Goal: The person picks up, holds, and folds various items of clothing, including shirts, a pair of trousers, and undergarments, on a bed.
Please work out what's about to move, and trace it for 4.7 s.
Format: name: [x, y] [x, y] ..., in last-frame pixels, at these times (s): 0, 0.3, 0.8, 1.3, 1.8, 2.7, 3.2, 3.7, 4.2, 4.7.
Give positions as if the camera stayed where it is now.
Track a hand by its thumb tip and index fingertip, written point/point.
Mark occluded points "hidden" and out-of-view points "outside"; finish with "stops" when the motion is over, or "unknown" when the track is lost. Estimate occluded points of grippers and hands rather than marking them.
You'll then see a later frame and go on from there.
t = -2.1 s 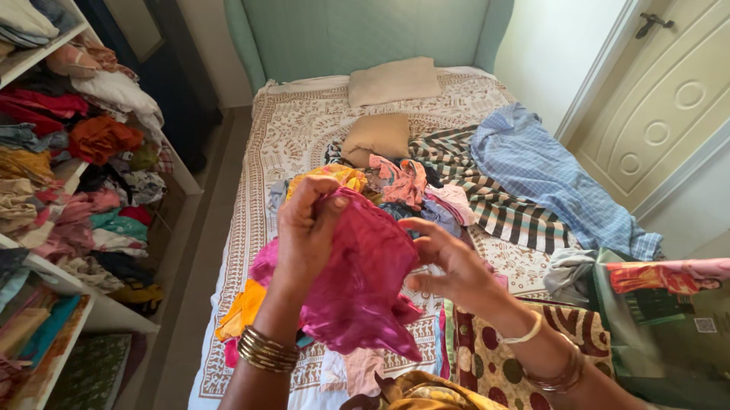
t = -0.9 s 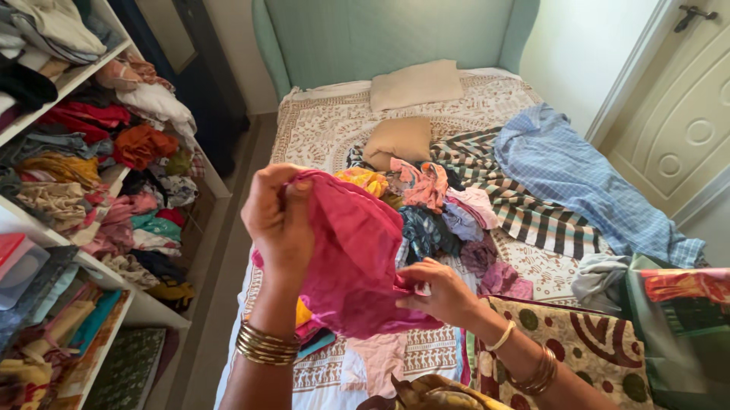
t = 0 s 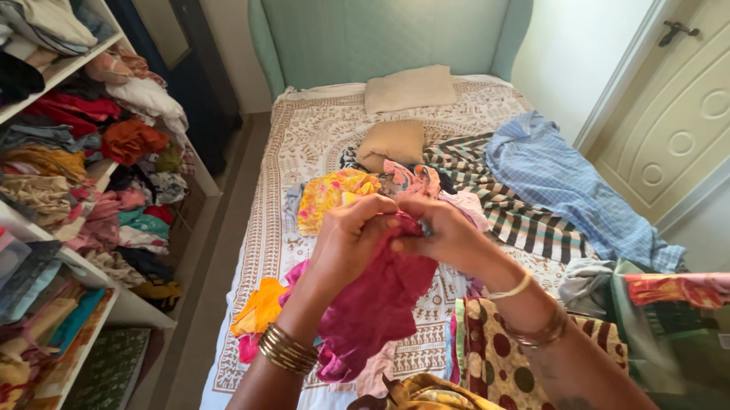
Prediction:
magenta satin blouse: [371, 298] [399, 275] [428, 263] [498, 264] [422, 295] [437, 342] [435, 373] [453, 386] [478, 400] [478, 401]
left hand: [390, 219]/[393, 208] [391, 261]/[384, 218] [359, 257]/[357, 252] [411, 222]/[417, 201] [382, 210]/[380, 196] [422, 271]/[434, 270] [432, 281]/[436, 276] [428, 336]/[425, 335] outside/[455, 357] outside
right hand: [394, 247]/[390, 210] [410, 228]/[403, 218] [492, 222]/[479, 221] [514, 233]/[489, 229] [482, 284]/[462, 281] [497, 360]/[488, 332] [469, 392]/[447, 383] [477, 389]/[455, 385] outside [460, 368]/[448, 359]

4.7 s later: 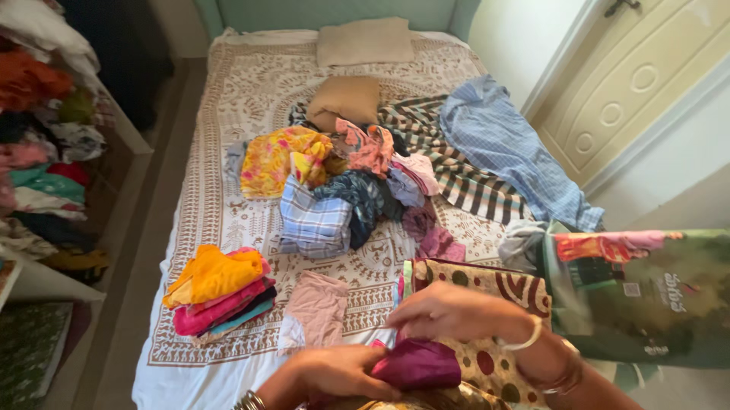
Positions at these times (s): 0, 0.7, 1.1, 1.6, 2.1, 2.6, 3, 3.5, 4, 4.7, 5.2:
magenta satin blouse: [420, 364] [364, 347] [367, 256] [342, 288] [331, 310] [319, 316] stops
pink dotted blouse with orange border: [440, 245] [440, 245] [440, 245] [440, 245] [440, 245] [430, 245] [437, 244] [432, 249] [441, 251] [408, 214] [356, 220]
left hand: [393, 397]/[385, 372] [328, 303]/[331, 297] [255, 294]/[256, 291] [262, 309]/[264, 306] [287, 307]/[289, 305] [311, 288]/[313, 287] [323, 277]/[325, 276] [326, 277]/[329, 277] [385, 299]/[389, 283] [391, 280]/[397, 281] [295, 248]/[307, 245]
right hand: [404, 333]/[393, 325] [370, 343]/[362, 329] [368, 250]/[369, 240] [334, 297]/[339, 295] [325, 285]/[320, 282] [407, 259]/[411, 261] [406, 262]/[417, 269] [417, 252]/[423, 256] [402, 262]/[419, 266] [452, 168]/[434, 178] [399, 155]/[386, 182]

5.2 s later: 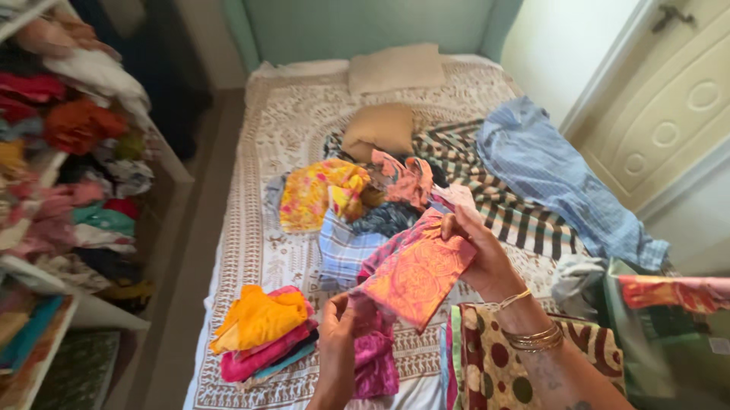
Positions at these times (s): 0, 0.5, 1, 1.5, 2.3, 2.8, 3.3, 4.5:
pink dotted blouse with orange border: [413, 271] [395, 279] [396, 361] [431, 346] [445, 382] [434, 401] [439, 386] [418, 289]
left hand: [350, 303]/[361, 297] [388, 308]/[359, 287] [398, 284]/[412, 267] [378, 279]/[394, 260] [400, 291]/[417, 282] [409, 294]/[415, 269] [415, 300]/[410, 259] [336, 262]/[346, 256]
right hand: [463, 206]/[450, 235] [455, 207]/[440, 217] [427, 287]/[414, 277] [402, 327]/[389, 288] [417, 305]/[420, 291] [422, 293]/[413, 274] [414, 291]/[416, 282] [448, 241]/[448, 210]

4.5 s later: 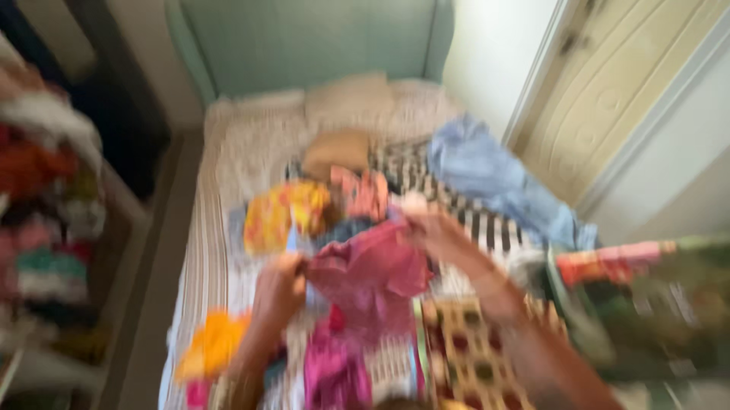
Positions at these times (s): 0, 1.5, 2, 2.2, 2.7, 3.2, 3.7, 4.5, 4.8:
pink dotted blouse with orange border: [371, 273] [389, 253] [345, 282] [347, 271] [358, 259] [360, 263] [347, 282] [392, 320] [393, 273]
left hand: [303, 267]/[312, 261] [314, 212]/[316, 217] [300, 206]/[299, 211] [293, 198]/[290, 204] [291, 183]/[288, 191] [299, 189]/[289, 183] [320, 201]/[324, 192] [357, 228]/[358, 219] [339, 257]/[343, 253]
right hand: [400, 238]/[398, 213] [434, 205]/[423, 189] [397, 266]/[377, 265] [411, 244]/[388, 240] [397, 229]/[392, 201] [402, 262]/[392, 223] [387, 288]/[381, 257] [387, 275]/[390, 277] [414, 234]/[404, 235]

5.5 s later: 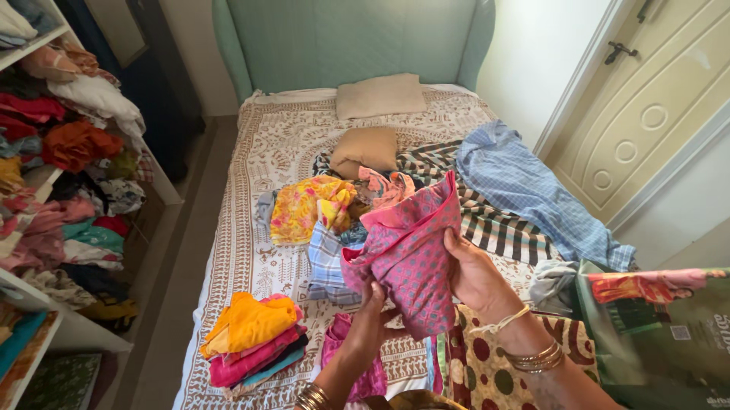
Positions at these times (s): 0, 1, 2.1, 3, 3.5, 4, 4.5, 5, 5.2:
pink dotted blouse with orange border: [411, 256] [418, 310] [428, 298] [431, 300] [431, 294] [421, 294] stops
left hand: [375, 283]/[373, 274] [361, 281]/[373, 292] [394, 281]/[389, 277] [389, 289]/[394, 286] [399, 275]/[396, 273] [370, 251]/[372, 248] [373, 283]/[377, 276] [381, 274]/[375, 283] [381, 276]/[374, 289]
right hand: [450, 232]/[432, 224] [436, 238]/[420, 243] [436, 234]/[418, 242] [441, 231]/[427, 236] [440, 236]/[427, 246] [441, 244]/[426, 250] [458, 232]/[437, 234] [458, 233]/[438, 236] [455, 234]/[433, 239]

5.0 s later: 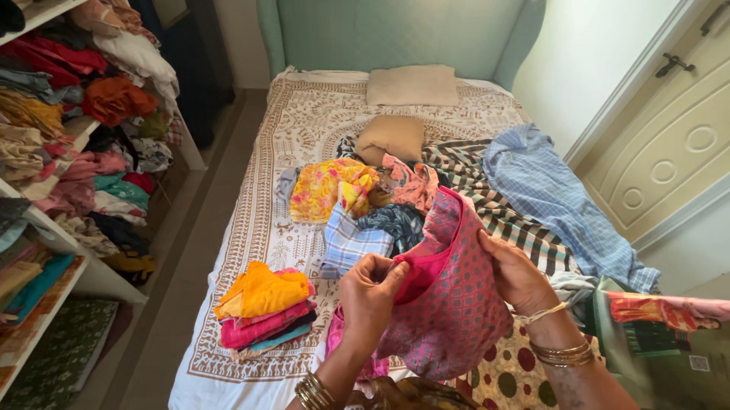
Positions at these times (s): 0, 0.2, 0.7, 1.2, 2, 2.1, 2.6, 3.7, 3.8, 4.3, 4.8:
pink dotted blouse with orange border: [445, 290] [444, 291] [442, 291] [434, 275] [432, 299] [430, 301] [428, 300] [427, 335] [427, 329] [421, 300] [428, 271]
left hand: [405, 264]/[397, 271] [404, 266]/[395, 277] [403, 268]/[392, 274] [410, 253]/[396, 222] [373, 234]/[387, 242] [372, 237]/[390, 248] [388, 240]/[393, 240] [413, 297]/[401, 269] [412, 296]/[399, 267] [379, 275]/[364, 243] [380, 255]/[357, 218]
right hand: [485, 232]/[463, 233] [482, 233]/[458, 235] [477, 235]/[455, 240] [451, 243]/[435, 248] [449, 236]/[437, 244] [449, 235]/[436, 243] [448, 236]/[434, 243] [431, 281]/[417, 283] [437, 274]/[420, 275] [459, 283]/[448, 240] [459, 244]/[451, 223]

